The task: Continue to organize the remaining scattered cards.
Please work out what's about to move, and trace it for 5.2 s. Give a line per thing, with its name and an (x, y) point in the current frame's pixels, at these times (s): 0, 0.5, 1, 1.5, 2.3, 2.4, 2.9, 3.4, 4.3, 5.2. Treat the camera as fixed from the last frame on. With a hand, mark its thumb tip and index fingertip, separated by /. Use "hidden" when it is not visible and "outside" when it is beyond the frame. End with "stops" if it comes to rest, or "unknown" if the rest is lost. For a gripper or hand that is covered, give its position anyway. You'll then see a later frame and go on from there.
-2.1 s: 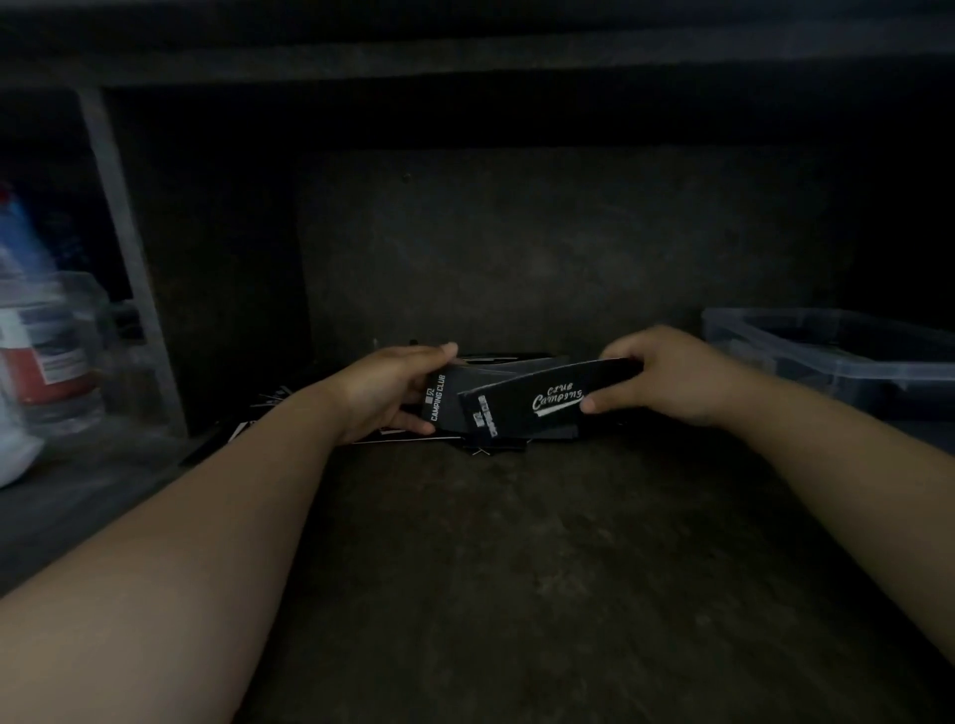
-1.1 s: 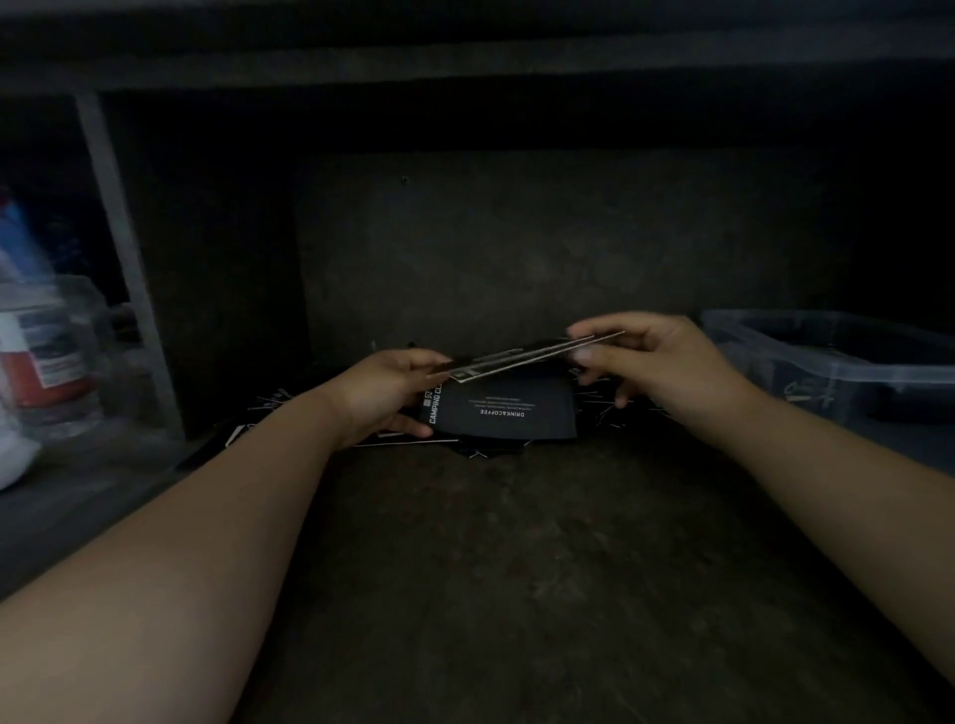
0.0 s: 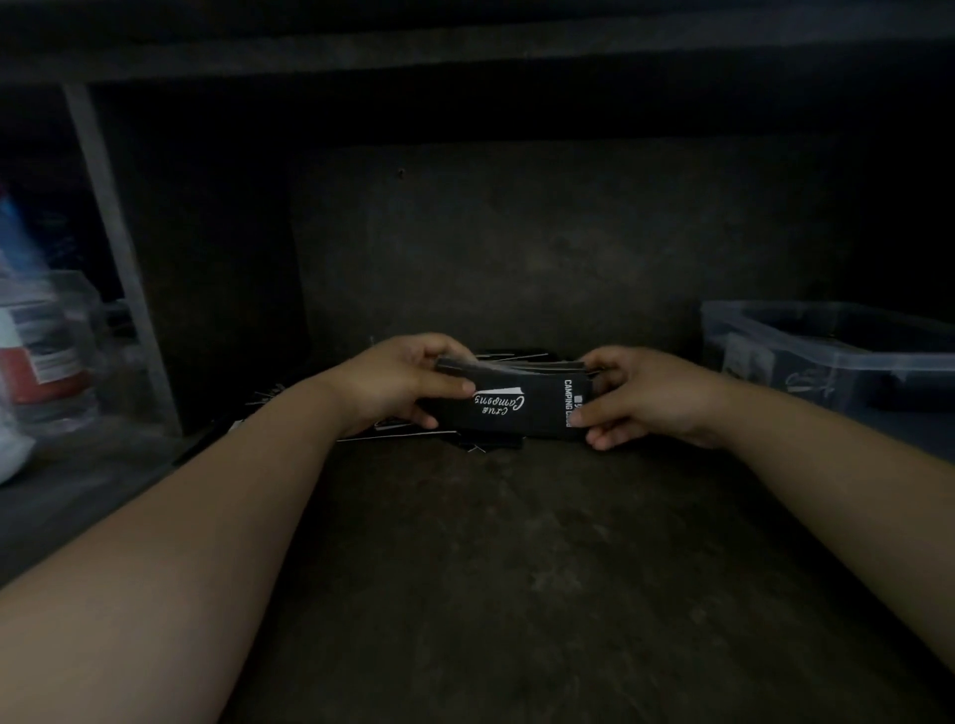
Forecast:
stack of black cards: (510, 400) (456, 328) (442, 322) (433, 323) (505, 374) (501, 375) (514, 398) (568, 330) (584, 318) (563, 358)
few black printed cards: hidden hidden hidden (533, 336) (524, 409) (528, 410) hidden hidden hidden hidden
few black printed cards: hidden hidden hidden hidden hidden hidden hidden hidden (527, 345) (461, 321)
left hand: (473, 387)/(482, 366) (440, 332)/(435, 321) (428, 326)/(419, 317) (428, 327)/(420, 318) (475, 339)/(474, 366) (485, 383)/(478, 370) (488, 413)/(492, 368) (470, 407)/(472, 359) (482, 329)/(491, 328) (411, 289)/(415, 291)
right hand: (572, 426)/(565, 378) (582, 406)/(574, 406) (567, 397)/(559, 380) (599, 316)/(591, 316) (579, 418)/(577, 383) (581, 425)/(594, 389) (570, 414)/(564, 381) (602, 353)/(605, 332) (616, 340)/(626, 327) (588, 364)/(593, 345)

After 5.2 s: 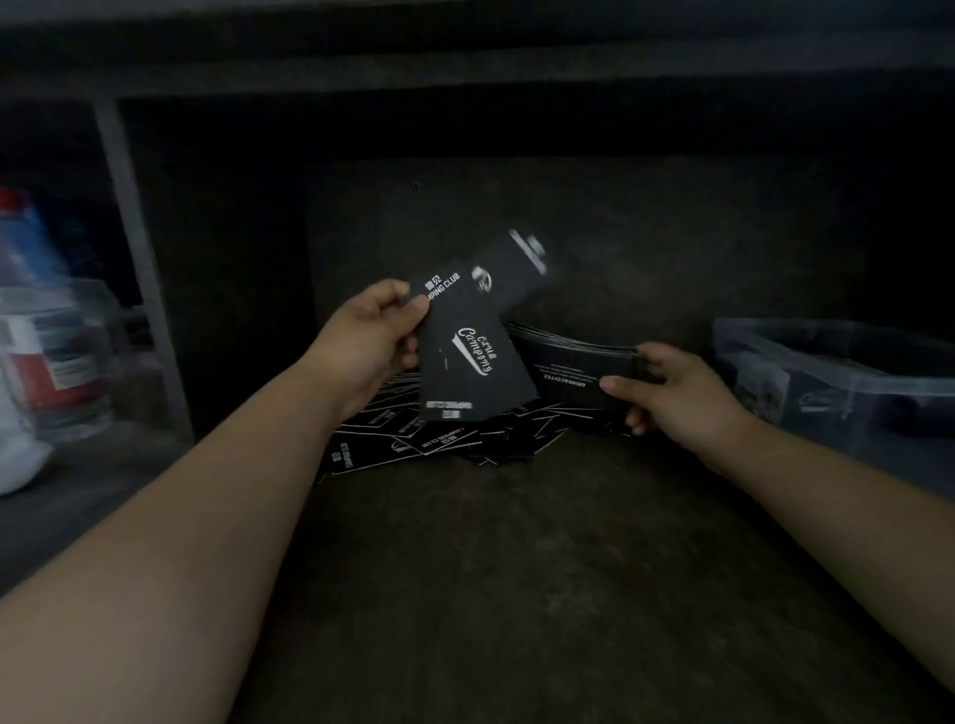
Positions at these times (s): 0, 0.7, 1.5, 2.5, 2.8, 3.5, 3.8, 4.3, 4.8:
stack of black cards: (575, 373) (545, 408) (551, 414) (541, 425) (533, 427) (507, 438) (501, 443) (512, 437) (511, 434)
few black printed cards: (475, 336) (493, 435) (506, 432) (515, 467) (506, 477) hidden hidden hidden hidden
black printed card: hidden hidden hidden (462, 512) (476, 550) stops
left hand: (425, 303)/(430, 305) (429, 440)/(446, 417) (443, 444)/(454, 419) (444, 439)/(466, 421) (442, 431)/(458, 395) (450, 454)/(449, 425) (452, 455)/(450, 439) (441, 432)/(434, 424) (437, 410)/(420, 406)
right hand: (600, 380)/(605, 361) (563, 423)/(554, 406) (589, 418)/(579, 413) (583, 424)/(573, 413) (583, 427)/(573, 414) (586, 402)/(573, 409) (576, 403)/(567, 405) (572, 433)/(566, 407) (580, 450)/(568, 410)

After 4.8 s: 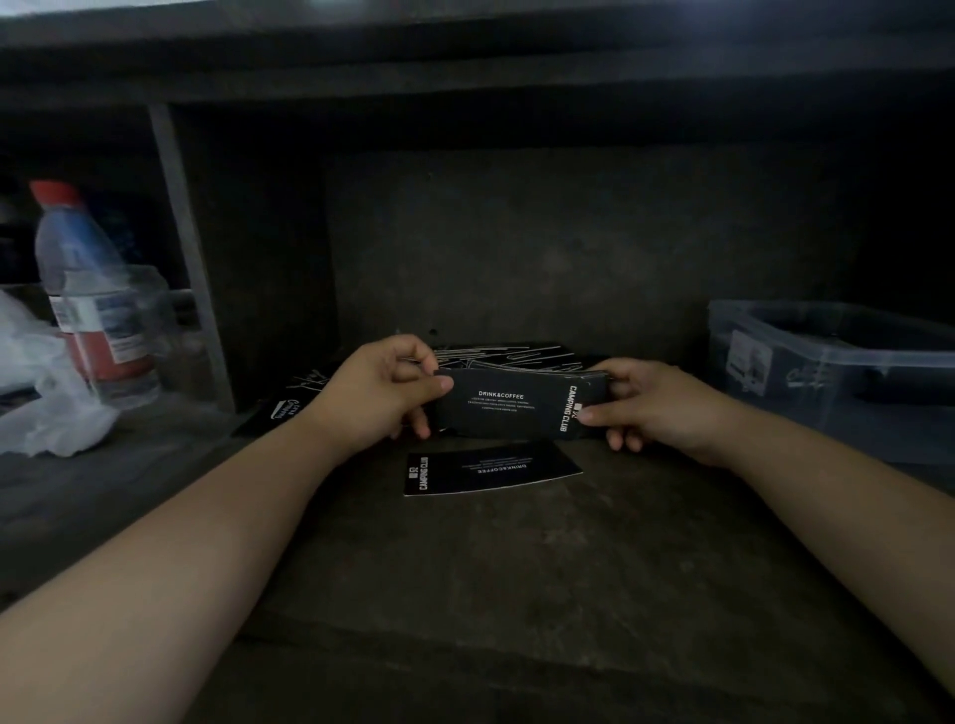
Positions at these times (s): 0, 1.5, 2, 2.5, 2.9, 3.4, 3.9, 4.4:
black printed card: (491, 469) (491, 469) (491, 469) (506, 451) hidden hidden hidden hidden
left hand: (450, 381)/(435, 377) (462, 393)/(475, 349) (464, 411)/(470, 364) (464, 405)/(480, 367) (469, 410)/(475, 368) (466, 407)/(469, 369) stops
right hand: (578, 417)/(568, 383) (579, 417)/(567, 384) (550, 408)/(563, 399) (564, 476)/(569, 422) (592, 386)/(590, 343) (592, 404)/(592, 354) (601, 408)/(603, 358) (609, 398)/(613, 381)

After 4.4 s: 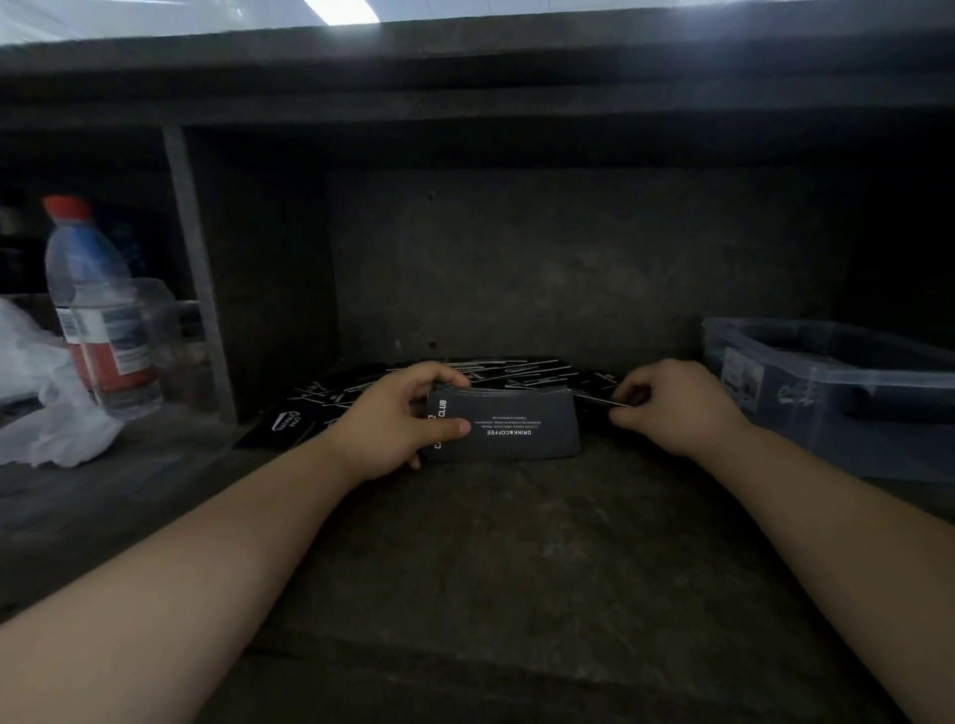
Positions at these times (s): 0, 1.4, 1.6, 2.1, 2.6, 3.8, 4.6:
few black printed cards: (600, 399) (643, 320) (630, 311) (538, 392) (559, 353) hidden hidden
left hand: (468, 422)/(470, 384) (465, 420)/(467, 383) (467, 419)/(468, 383) (450, 379)/(472, 383) (471, 435)/(474, 385) (363, 387)/(335, 366) (398, 359)/(391, 370)
right hand: (608, 413)/(612, 396) (720, 307)/(710, 336) (699, 306)/(674, 317) (579, 407)/(576, 407) (612, 345)/(596, 377) (559, 431)/(561, 405) (558, 431)/(559, 408)

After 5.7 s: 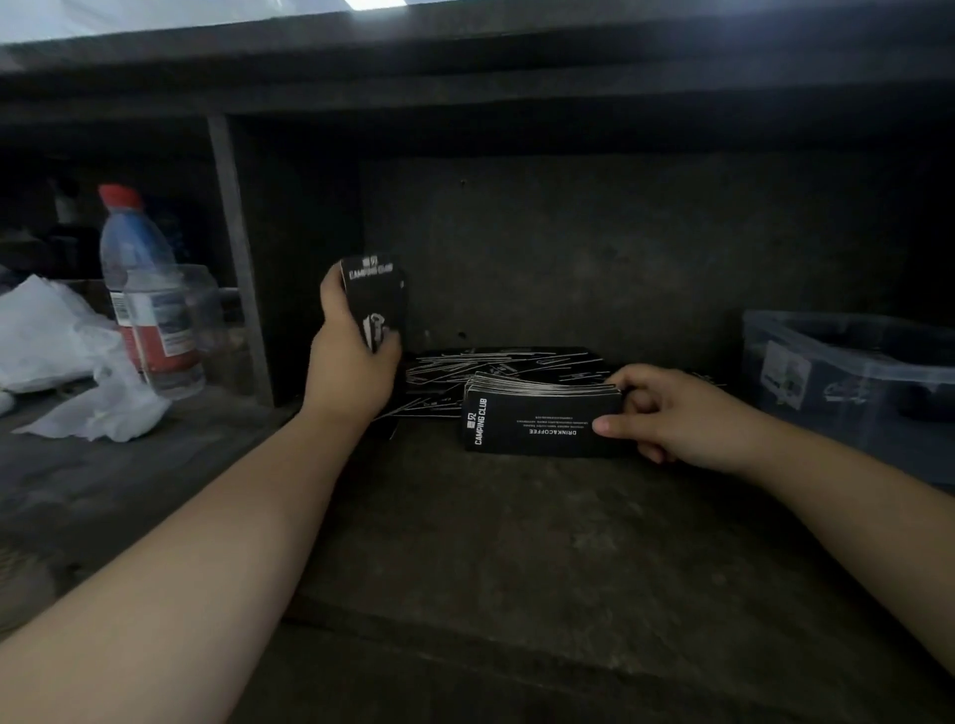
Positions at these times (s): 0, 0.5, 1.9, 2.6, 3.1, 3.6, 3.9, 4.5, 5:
stack of black cards: (543, 417) (546, 416) (539, 414) (506, 391) stops
few black printed cards: (375, 303) (404, 323) hidden hidden hidden hidden hidden hidden hidden
few black printed cards: hidden hidden hidden hidden hidden (604, 376) (629, 348) (633, 355) (635, 394)
left hand: (392, 332)/(341, 262) (401, 337)/(407, 326) (505, 413)/(510, 382) (476, 394)/(476, 373) (482, 394)/(486, 372) stops
right hand: (588, 423)/(591, 398) (592, 417)/(595, 388) (637, 415)/(640, 388) (606, 408)/(620, 379) (607, 406)/(608, 368) (617, 379)/(625, 383) (654, 335)/(669, 347) (651, 358)/(629, 342) (634, 431)/(628, 385)

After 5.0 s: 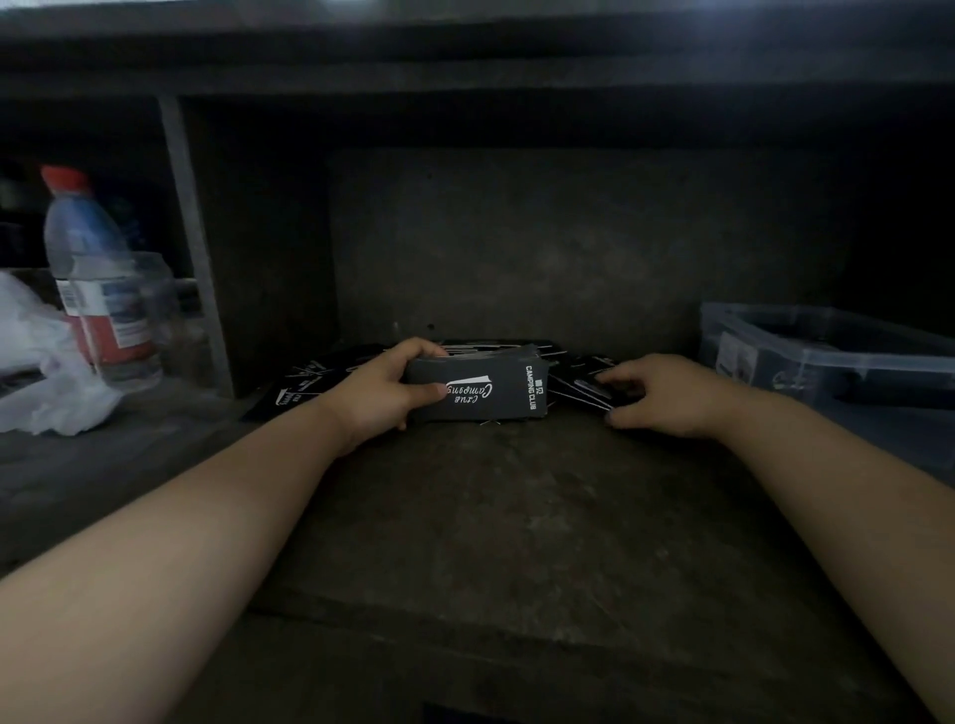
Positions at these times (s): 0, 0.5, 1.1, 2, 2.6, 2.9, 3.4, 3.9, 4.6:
stack of black cards: (475, 385) (476, 386) (486, 396) (504, 406) stops
few black printed cards: (597, 384) (601, 274) hidden hidden hidden hidden hidden hidden hidden
black printed card: hidden hidden hidden hidden hidden (498, 367) (592, 401) (572, 297) hidden
left hand: (446, 385)/(451, 361) (436, 352)/(456, 358) (459, 396)/(462, 361) (475, 414)/(499, 358) (476, 418)/(492, 362) (475, 409)/(491, 357) (475, 409)/(490, 363) (474, 405)/(498, 360) (476, 406)/(492, 365)
right hand: (596, 420)/(591, 375) (634, 274)/(622, 283) (543, 406)/(549, 350) (554, 415)/(537, 353) (526, 371)/(517, 368) (537, 351)/(534, 356) (595, 402)/(600, 399) (642, 277)/(638, 284) (586, 342)/(589, 374)

